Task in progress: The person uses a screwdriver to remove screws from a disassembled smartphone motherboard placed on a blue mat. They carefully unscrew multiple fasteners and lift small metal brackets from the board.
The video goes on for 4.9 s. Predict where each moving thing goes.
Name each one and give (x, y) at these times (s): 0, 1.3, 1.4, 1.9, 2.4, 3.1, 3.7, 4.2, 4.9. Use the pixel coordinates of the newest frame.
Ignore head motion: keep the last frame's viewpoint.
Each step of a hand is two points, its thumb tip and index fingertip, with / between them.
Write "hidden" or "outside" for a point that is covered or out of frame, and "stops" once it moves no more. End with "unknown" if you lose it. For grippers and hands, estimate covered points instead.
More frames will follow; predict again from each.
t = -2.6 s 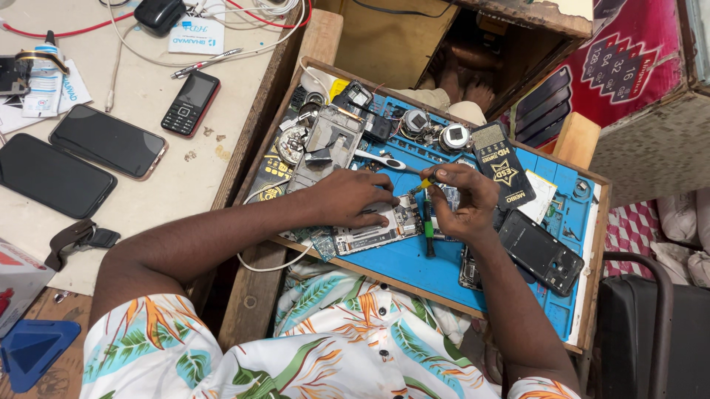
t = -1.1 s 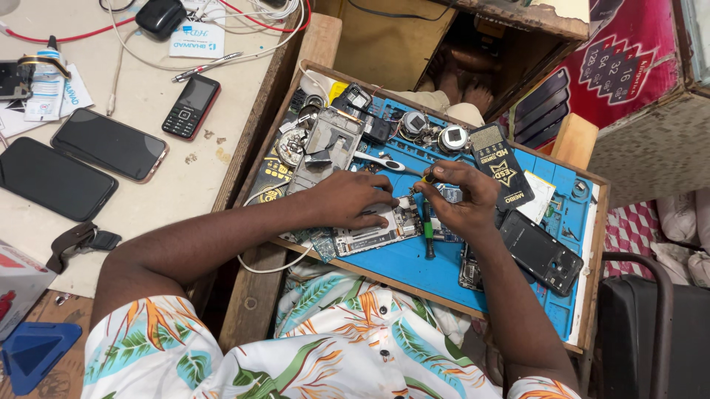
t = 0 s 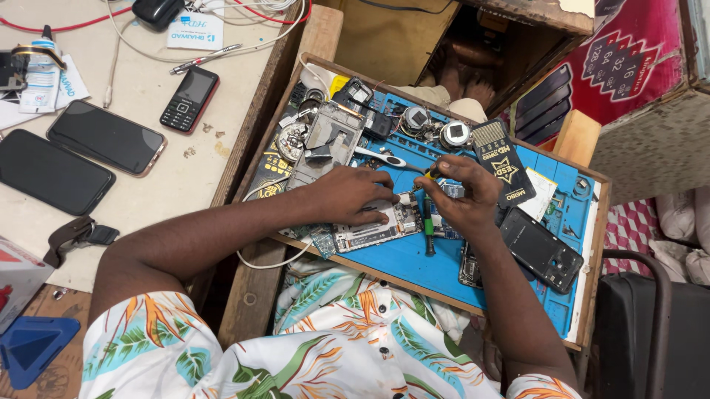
yellow and black precision screwdriver: (428, 175) (423, 178) (426, 175) (430, 177) (429, 176) (451, 177) (417, 188) (421, 185) (441, 180)
left hand: (385, 224)/(393, 203) (385, 224)/(393, 203) (385, 224)/(392, 204) (385, 226)/(394, 205) (386, 227)/(394, 206) (383, 220)/(390, 197) (374, 188)/(377, 183) (374, 190)/(379, 180) (378, 201)/(381, 192)
right hand: (419, 185)/(442, 168) (418, 188)/(434, 170) (417, 186)/(435, 171) (416, 183)/(441, 166) (423, 185)/(438, 163) (440, 183)/(477, 168) (416, 194)/(443, 180) (420, 191)/(448, 177) (445, 189)/(488, 160)

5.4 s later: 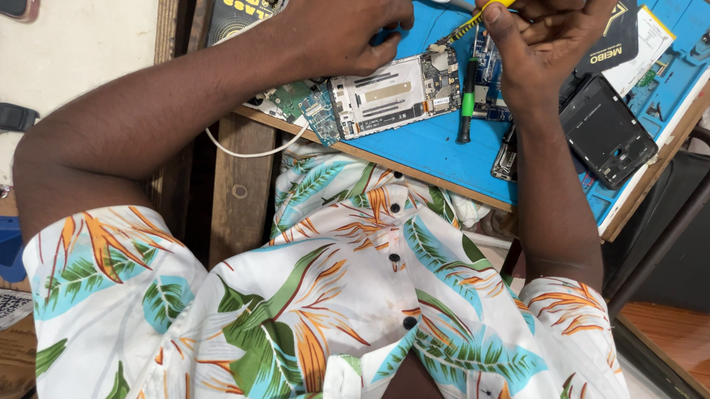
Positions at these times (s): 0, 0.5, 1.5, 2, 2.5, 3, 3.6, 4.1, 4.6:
yellow and black precision screwdriver: (491, 8) (494, 8) outside (516, 44) outside outside outside outside outside
left hand: (393, 41)/(396, 28) (408, 65)/(418, 48) (421, 74)/(413, 59) (420, 101)/(417, 87) (436, 43)/(424, 23) (433, 40)/(421, 23) (435, 29)/(423, 16) (409, 70)/(415, 24) (411, 68)/(411, 29)
right hand: (500, 20)/outside (517, 16)/outside (518, 7)/outside (511, 46)/(579, 20) outside outside outside outside (491, 6)/outside

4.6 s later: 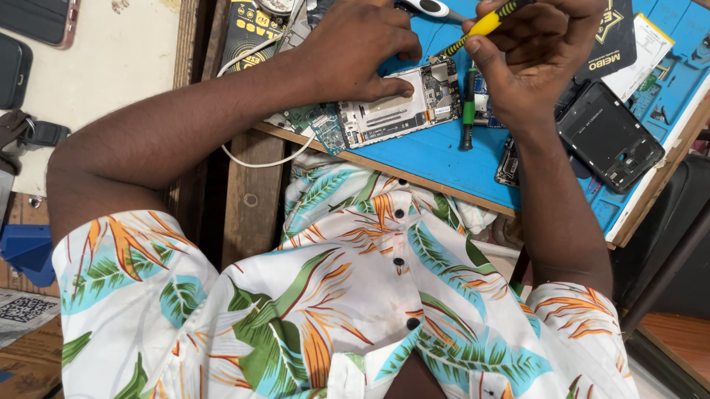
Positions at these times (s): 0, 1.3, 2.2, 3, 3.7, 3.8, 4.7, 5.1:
yellow and black precision screwdriver: (486, 23) (472, 31) (459, 44) (455, 45) (455, 51) (446, 46) (456, 43) (455, 38)
right hand: (473, 39)/outside (456, 49)/(512, 8) (445, 57)/(483, 29) (442, 56)/(478, 26) (431, 67)/(466, 36) (433, 66)/(463, 39) (445, 50)/(477, 28) (466, 41)/(477, 30)

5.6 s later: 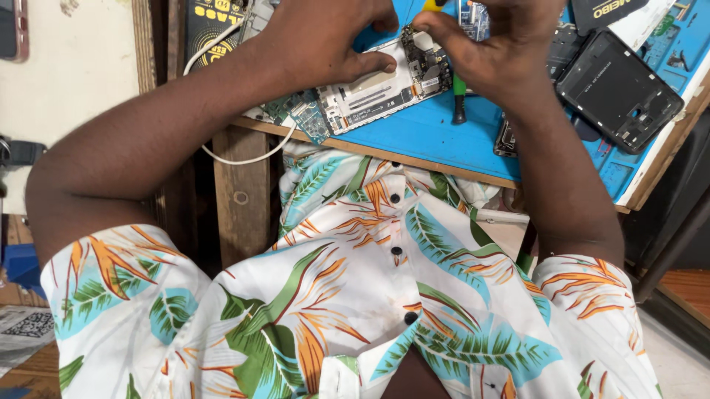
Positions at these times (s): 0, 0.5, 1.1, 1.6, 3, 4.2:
yellow and black precision screwdriver: (432, 7) (437, 4) (427, 32) (438, 16) outside (425, 2)
left hand: (389, 70)/(384, 26) (385, 72)/(380, 31) (392, 84)/(389, 46) (391, 72)/(388, 31) (390, 59)/(383, 17) (391, 59)/(384, 17)
right hand: (425, 28)/(455, 1) (423, 33)/outside (422, 59)/(439, 26) (427, 40)/(457, 1) (410, 22)/outside (410, 26)/outside

